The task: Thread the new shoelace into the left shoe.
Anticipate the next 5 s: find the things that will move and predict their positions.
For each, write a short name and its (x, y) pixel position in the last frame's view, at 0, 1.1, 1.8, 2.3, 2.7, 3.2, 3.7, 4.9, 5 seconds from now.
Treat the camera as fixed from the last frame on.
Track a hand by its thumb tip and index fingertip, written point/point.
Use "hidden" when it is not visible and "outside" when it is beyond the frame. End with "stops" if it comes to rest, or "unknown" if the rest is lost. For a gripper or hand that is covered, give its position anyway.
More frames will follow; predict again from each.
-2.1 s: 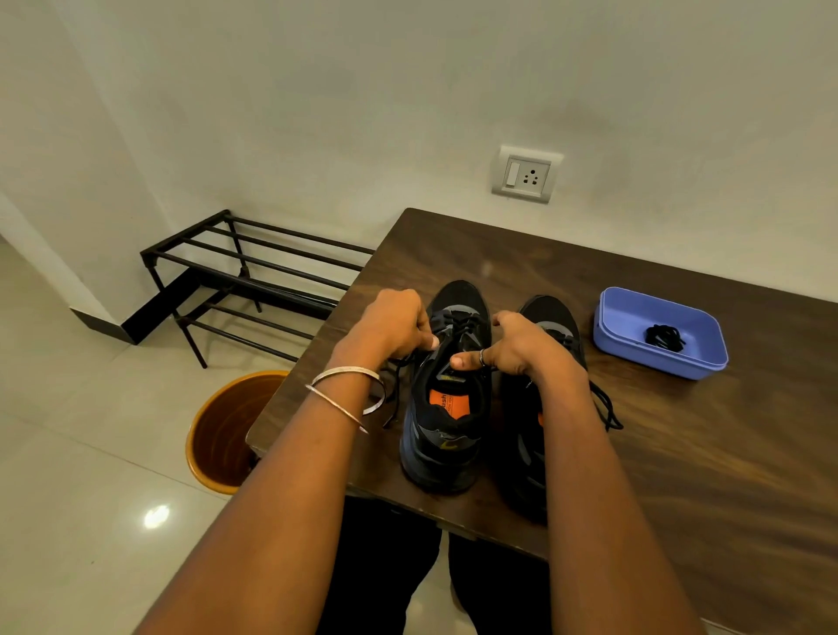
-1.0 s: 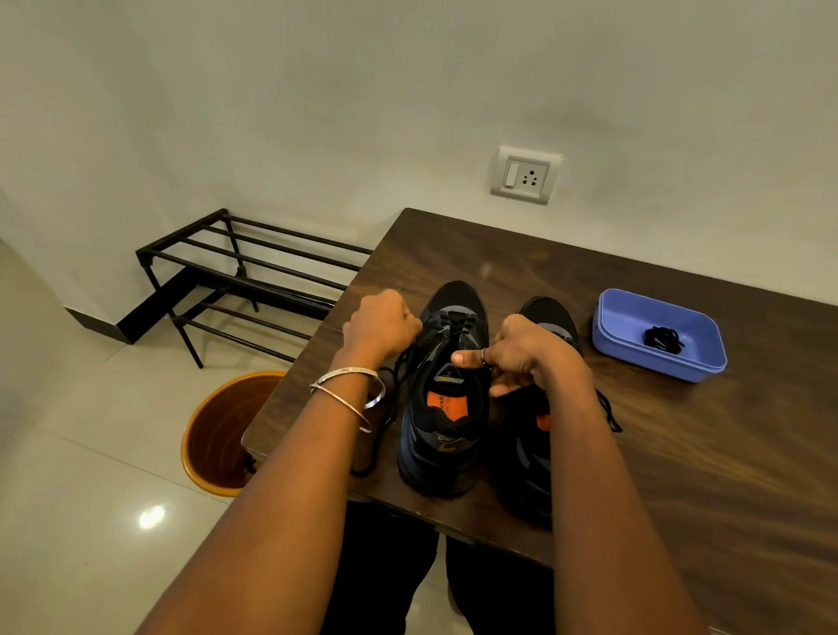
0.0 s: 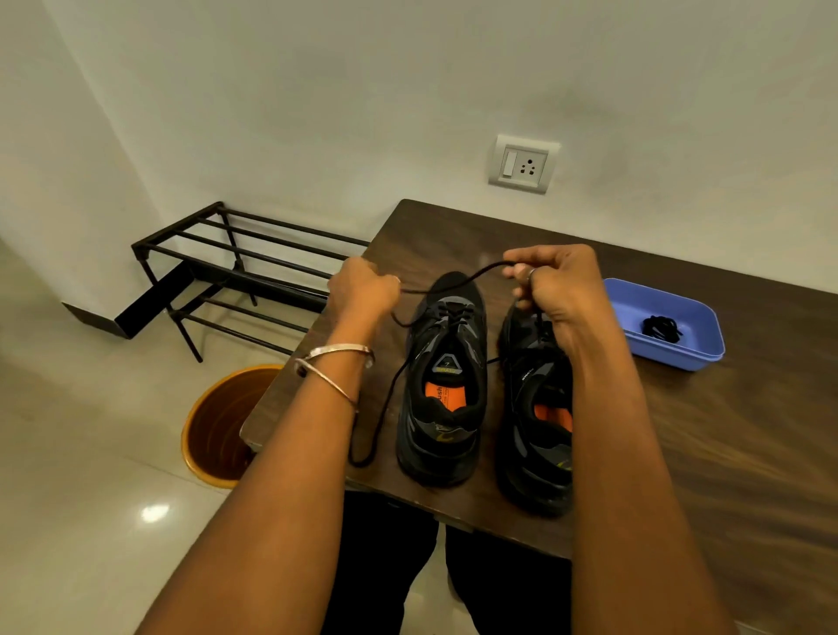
black shoelace: (432, 291) (450, 319) (470, 326) (468, 329) (472, 321) (507, 299) (467, 323) (454, 321) (454, 316)
left hand: (403, 278)/(385, 263) (456, 306)/(455, 301) (461, 326)/(459, 327) (457, 335)/(461, 338) (466, 346)/(451, 312) (465, 347)/(436, 305) (465, 347)/(447, 291) (459, 350)/(440, 332) (451, 337)/(436, 325)
right hand: (514, 271)/(502, 262) (454, 350)/(472, 334) (475, 351)/(478, 347) (474, 342)/(474, 341) (479, 317)/(488, 324) (636, 159)/(617, 161) (473, 327)/(489, 334) (477, 319)/(471, 313) (471, 314)/(464, 316)

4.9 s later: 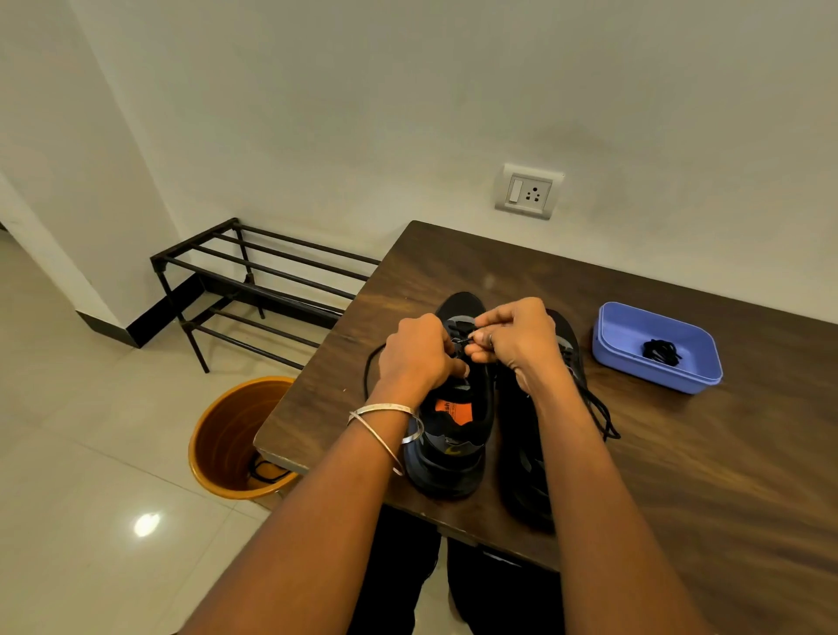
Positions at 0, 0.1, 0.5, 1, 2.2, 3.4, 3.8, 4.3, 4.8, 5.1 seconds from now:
black shoelace: (462, 339) (462, 334) (453, 344) (455, 343) (441, 329) (430, 359) (431, 363) (441, 315) (447, 290) (451, 330)
left hand: (466, 367)/(448, 349) (459, 354)/(445, 342) (445, 336)/(438, 341) (450, 342)/(448, 349) (442, 218)/(449, 220) (423, 340)/(416, 351) (431, 356)/(423, 356) (451, 246)/(462, 246) (401, 262)/(395, 259) (394, 299)/(390, 300)
right hand: (484, 337)/(478, 331) (478, 332)/(472, 334) (459, 351)/(457, 352) (467, 355)/(464, 362) (459, 371)/(487, 324) (451, 373)/(489, 345) (455, 372)/(487, 347) (448, 330)/(455, 314) (546, 302)/(526, 301) (531, 297)/(533, 299)

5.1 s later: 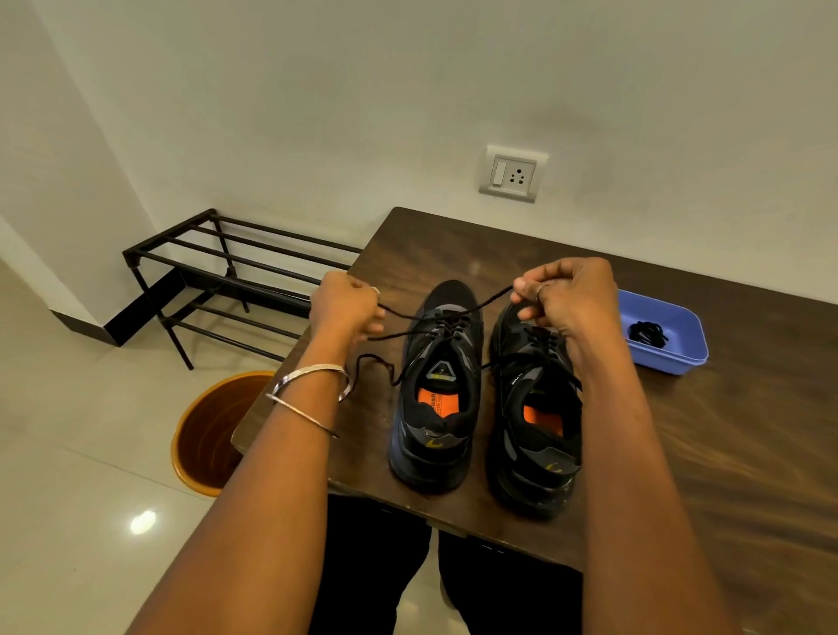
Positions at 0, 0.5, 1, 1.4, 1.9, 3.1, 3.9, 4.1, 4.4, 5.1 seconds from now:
black shoelace: (432, 318) (450, 323) (458, 334) (461, 335) (466, 337) (480, 319) (484, 309) (495, 313) (459, 334) (456, 329)
left hand: (373, 287)/(370, 289) (454, 295)/(461, 285) (448, 337)/(447, 339) (453, 338)/(451, 343) (457, 335)/(456, 346) (451, 373)/(449, 324) (451, 361)/(427, 303) (451, 361)/(430, 309) (449, 362)/(448, 306) (437, 345)/(426, 339)
right hand: (513, 281)/(515, 283) (464, 292)/(474, 286) (451, 370)/(467, 352) (469, 362)/(471, 359) (478, 361)/(474, 362) (548, 225)/(532, 236) (550, 212)/(543, 209) (606, 184)/(602, 185) (476, 349)/(477, 333) (504, 279)/(493, 280)

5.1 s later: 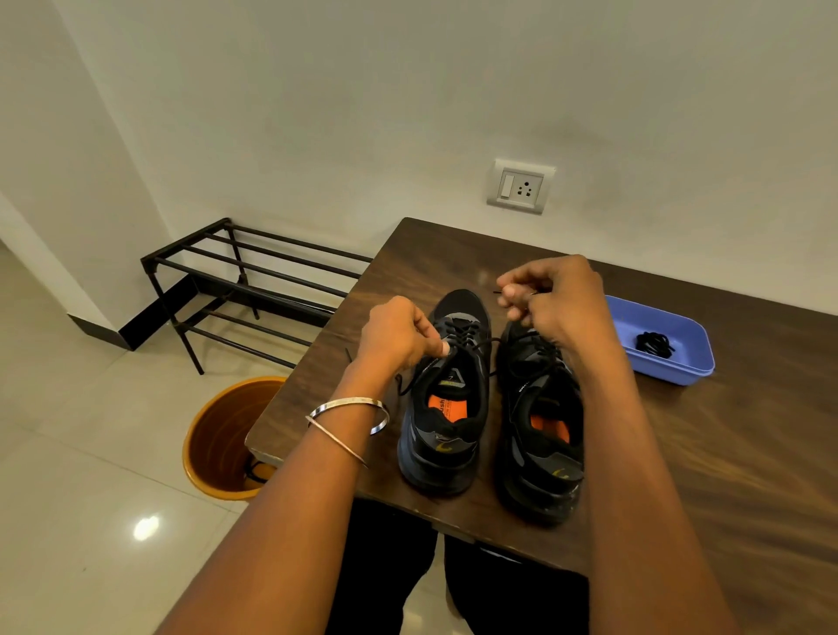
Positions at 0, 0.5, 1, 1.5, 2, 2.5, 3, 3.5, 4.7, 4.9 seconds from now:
black shoelace: (466, 336) (453, 344) (448, 343) (444, 341) (443, 341) (425, 313) (437, 343) (431, 318) (428, 344) (430, 316)
left hand: (447, 352)/(436, 346) (451, 355)/(444, 343) (440, 347)/(440, 345) (435, 342)/(436, 348) (427, 329)/(417, 331) (374, 185)/(387, 180) (426, 343)/(420, 345) (417, 243)/(422, 240) (419, 324)/(421, 329) (411, 256)/(419, 255)
right hand: (513, 289)/(502, 289) (466, 352)/(462, 358) (453, 352)/(445, 361) (437, 364)/(446, 356) (451, 379)/(469, 326) (452, 380)/(461, 311) (449, 381)/(447, 316) (449, 387)/(445, 319) (453, 384)/(450, 320) (442, 362)/(438, 305)

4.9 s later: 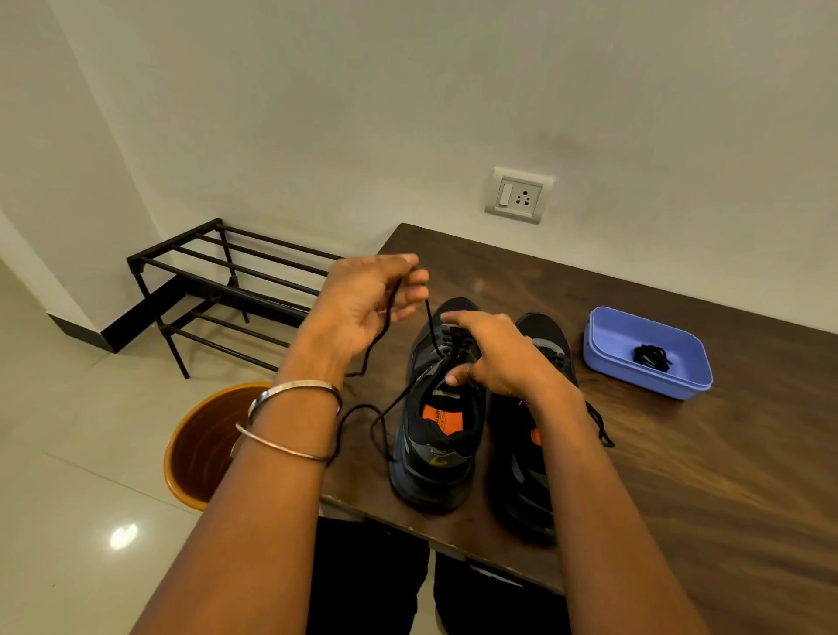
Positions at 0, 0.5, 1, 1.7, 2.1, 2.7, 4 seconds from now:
black shoelace: (429, 325) (419, 325) (440, 344) (459, 348) (462, 352) (465, 352) (470, 351)
left hand: (412, 262)/(419, 262) (372, 222)/(384, 246) (426, 295)/(425, 287) (452, 354)/(452, 357) (454, 363)/(454, 366) (464, 375)/(458, 373) (456, 380)/(452, 329)
right hand: (440, 372)/(437, 313) (485, 300)/(465, 305) (468, 314)/(461, 311) (457, 361)/(471, 350) (470, 379)/(474, 379) (482, 368)/(476, 373) (506, 327)/(496, 332)

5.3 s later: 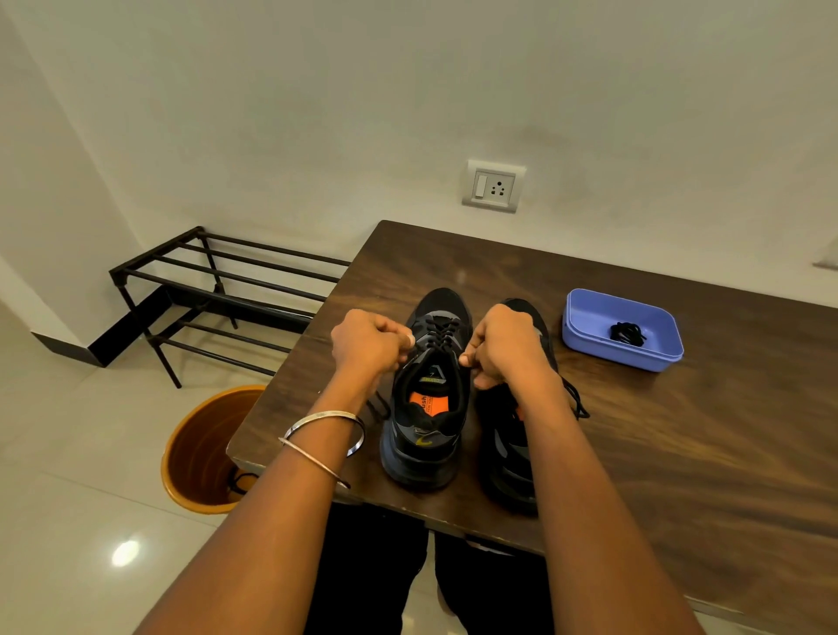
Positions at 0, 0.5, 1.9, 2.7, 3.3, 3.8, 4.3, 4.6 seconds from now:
black shoelace: (437, 340) (436, 328) (445, 331) (459, 326) (436, 327) (425, 322) (441, 332) (437, 348)
left hand: (407, 336)/(409, 337) (429, 336)/(445, 294) (442, 319)/(440, 317) (433, 311)/(429, 317) (428, 316)/(436, 310) (382, 278)/(359, 295) (430, 329)/(434, 330) (402, 346)/(407, 348)
right hand: (476, 359)/(472, 358) (447, 336)/(446, 315) (442, 336)/(442, 331) (531, 256)/(526, 287) (446, 329)/(442, 324) (462, 328)/(448, 327) (450, 329)/(443, 325) (474, 354)/(467, 355)

